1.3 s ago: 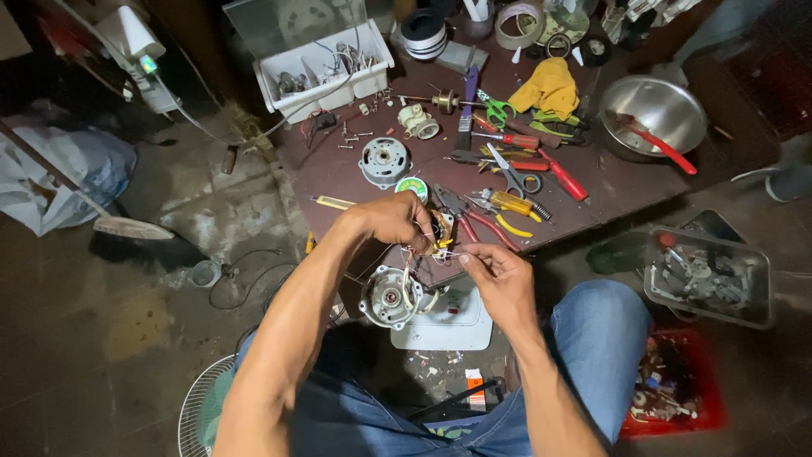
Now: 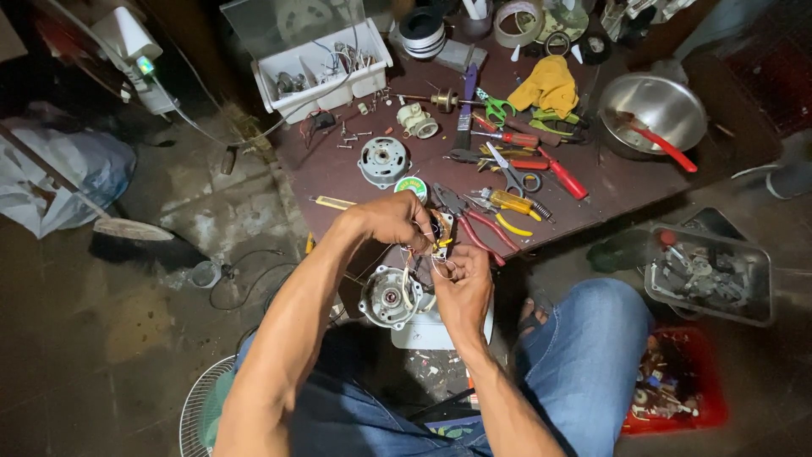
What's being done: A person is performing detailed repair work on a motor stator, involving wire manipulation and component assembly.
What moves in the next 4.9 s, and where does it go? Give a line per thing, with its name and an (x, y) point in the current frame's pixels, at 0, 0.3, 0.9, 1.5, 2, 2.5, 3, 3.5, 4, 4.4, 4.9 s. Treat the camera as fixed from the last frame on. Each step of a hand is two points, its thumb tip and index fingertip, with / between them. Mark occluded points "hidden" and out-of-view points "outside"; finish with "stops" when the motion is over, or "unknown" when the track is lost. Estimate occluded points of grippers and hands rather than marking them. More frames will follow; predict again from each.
thin white string: (438, 260) (439, 260) (434, 267) (438, 273) (435, 280) (435, 280) (431, 289) (441, 294) stops
right hand: (440, 270)/(454, 251) (439, 264)/(451, 253) (445, 267)/(456, 255) (435, 311)/(460, 271) (424, 337)/(441, 275) (426, 350)/(424, 301) (424, 370)/(421, 338) (457, 376)/(454, 352) (458, 380)/(435, 349) (454, 366)/(447, 376) (465, 356)/(456, 364)

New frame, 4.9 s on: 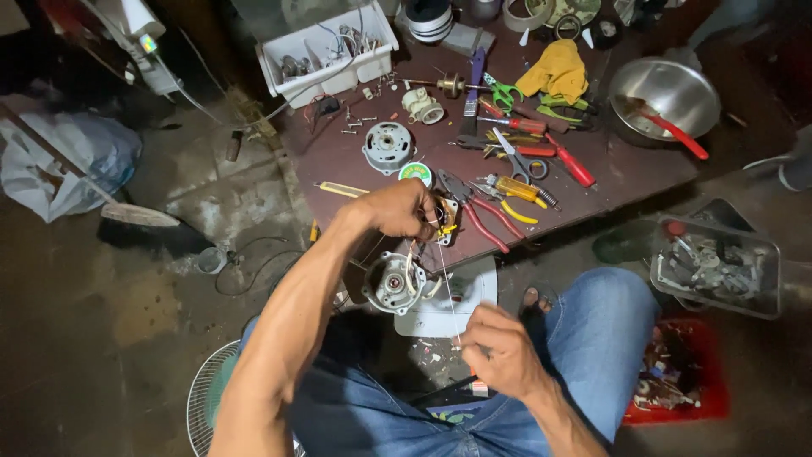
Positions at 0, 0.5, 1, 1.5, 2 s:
thin white string: (448, 284) (446, 259) (444, 246) stops
right hand: (468, 340)/(459, 348) (460, 299)/(458, 305) (446, 257)/(443, 261) (444, 253)/(449, 282) (448, 255)/(459, 293)

